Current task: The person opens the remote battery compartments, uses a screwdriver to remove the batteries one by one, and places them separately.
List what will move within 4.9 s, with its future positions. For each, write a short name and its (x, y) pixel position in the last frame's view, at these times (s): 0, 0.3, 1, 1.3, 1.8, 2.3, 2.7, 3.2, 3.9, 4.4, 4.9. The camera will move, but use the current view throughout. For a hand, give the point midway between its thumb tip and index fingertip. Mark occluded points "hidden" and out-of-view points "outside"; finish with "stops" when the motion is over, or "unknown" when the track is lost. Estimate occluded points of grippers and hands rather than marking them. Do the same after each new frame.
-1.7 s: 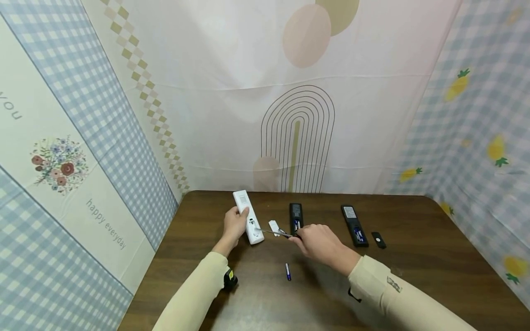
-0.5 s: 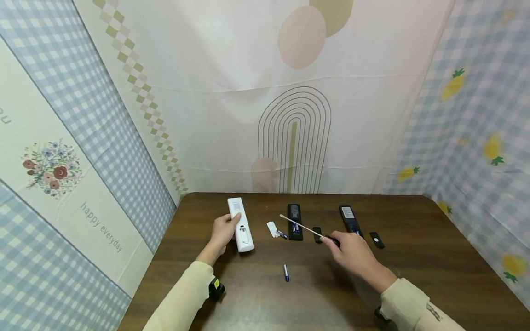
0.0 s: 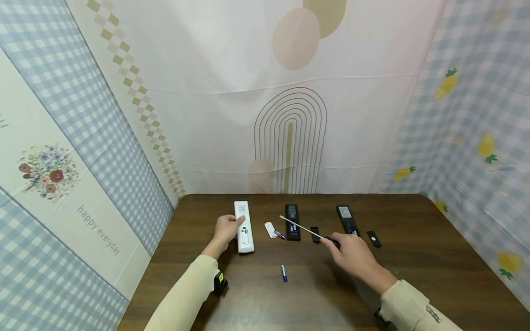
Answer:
long black-handled screwdriver: (314, 233) (317, 231) (316, 232) (318, 233) (317, 233) (326, 235) (329, 236) (334, 236) stops
left hand: (244, 219) (247, 217) (246, 216) (245, 216) (244, 216) (240, 218) (251, 217) (279, 213) (295, 213) stops
right hand: (328, 245) (331, 243) (330, 244) (331, 245) (330, 244) (338, 245) (341, 245) (346, 246) stops

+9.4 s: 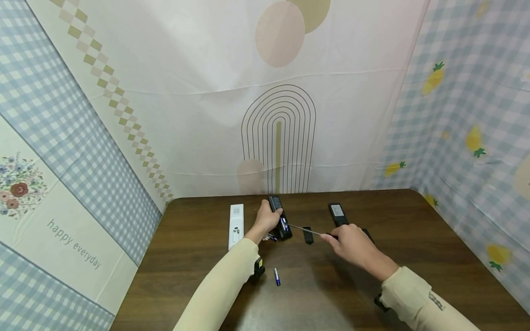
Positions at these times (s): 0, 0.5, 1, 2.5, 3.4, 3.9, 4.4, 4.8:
blue and silver battery: (286, 224) (286, 224) (285, 226) (286, 224) (305, 258) (321, 280) stops

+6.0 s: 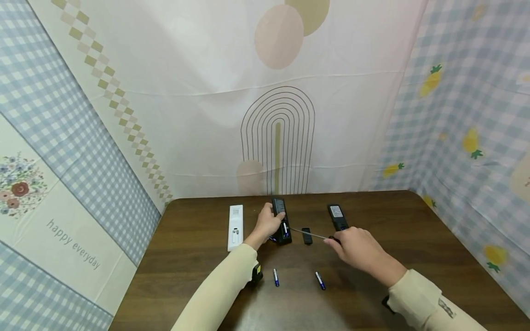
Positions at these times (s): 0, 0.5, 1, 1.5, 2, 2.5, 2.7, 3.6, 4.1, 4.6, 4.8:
long black-handled screwdriver: (321, 237) (321, 238) (321, 238) (320, 238) (319, 237) (319, 236) (319, 236) (329, 231) (336, 230) (342, 228) (348, 226)
black remote control: (282, 222) (282, 221) (282, 220) (282, 220) (283, 221) (282, 221) (282, 221) (286, 231) stops
blue and silver battery: (285, 229) (285, 229) (288, 252) (313, 314) (337, 322) (355, 323) (362, 324) (398, 328) stops
left hand: (283, 210) (283, 210) (282, 209) (282, 209) (283, 210) (282, 211) (282, 211) (286, 225) (286, 226) (319, 237) (352, 266)
right hand: (332, 246) (332, 246) (329, 244) (329, 244) (329, 244) (329, 243) (329, 244) (342, 241) (347, 240) (354, 238) (359, 235)

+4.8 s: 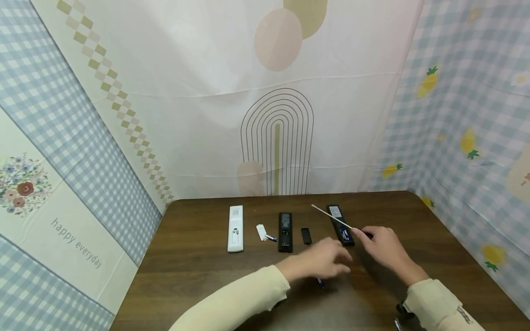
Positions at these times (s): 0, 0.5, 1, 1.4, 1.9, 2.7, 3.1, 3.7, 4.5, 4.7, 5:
long black-handled screwdriver: (346, 225) (347, 226) (346, 225) (347, 225) (352, 224) (352, 225) (352, 226) (352, 226) (366, 231) stops
blue and silver battery: (397, 325) (397, 325) (384, 324) (384, 319) (332, 268) (297, 260) stops
left hand: (351, 266) (393, 322) (394, 326) (381, 313) (330, 268) (294, 261) (293, 262) (297, 256) (291, 248) (300, 244) (320, 237)
right hand: (357, 234) (360, 235) (359, 234) (359, 233) (363, 233) (364, 233) (363, 235) (363, 234) (373, 237) (376, 238) (379, 237)

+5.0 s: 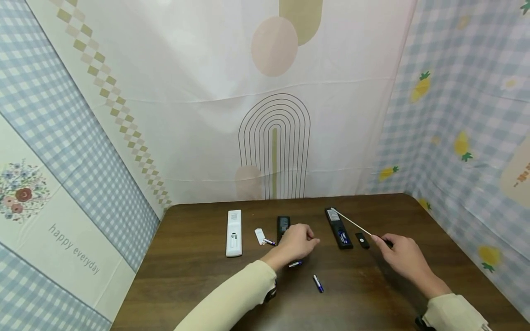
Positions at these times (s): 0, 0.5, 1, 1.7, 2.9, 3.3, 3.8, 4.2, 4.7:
long black-handled screwdriver: (366, 232) (370, 231) (371, 231) (373, 231) (378, 231) (374, 232) (369, 236) (361, 244) (361, 247)
black remote control with white label: (339, 228) (339, 228) (338, 228) (339, 228) (317, 224) (307, 222) (310, 217) (311, 215) (315, 214)
left hand: (318, 240) (335, 225) (340, 223) (339, 225) (319, 218) (310, 217) (312, 214) (313, 212) (317, 211)
right hand: (376, 240) (380, 239) (382, 239) (383, 238) (388, 239) (385, 242) (381, 247) (376, 257) (376, 260)

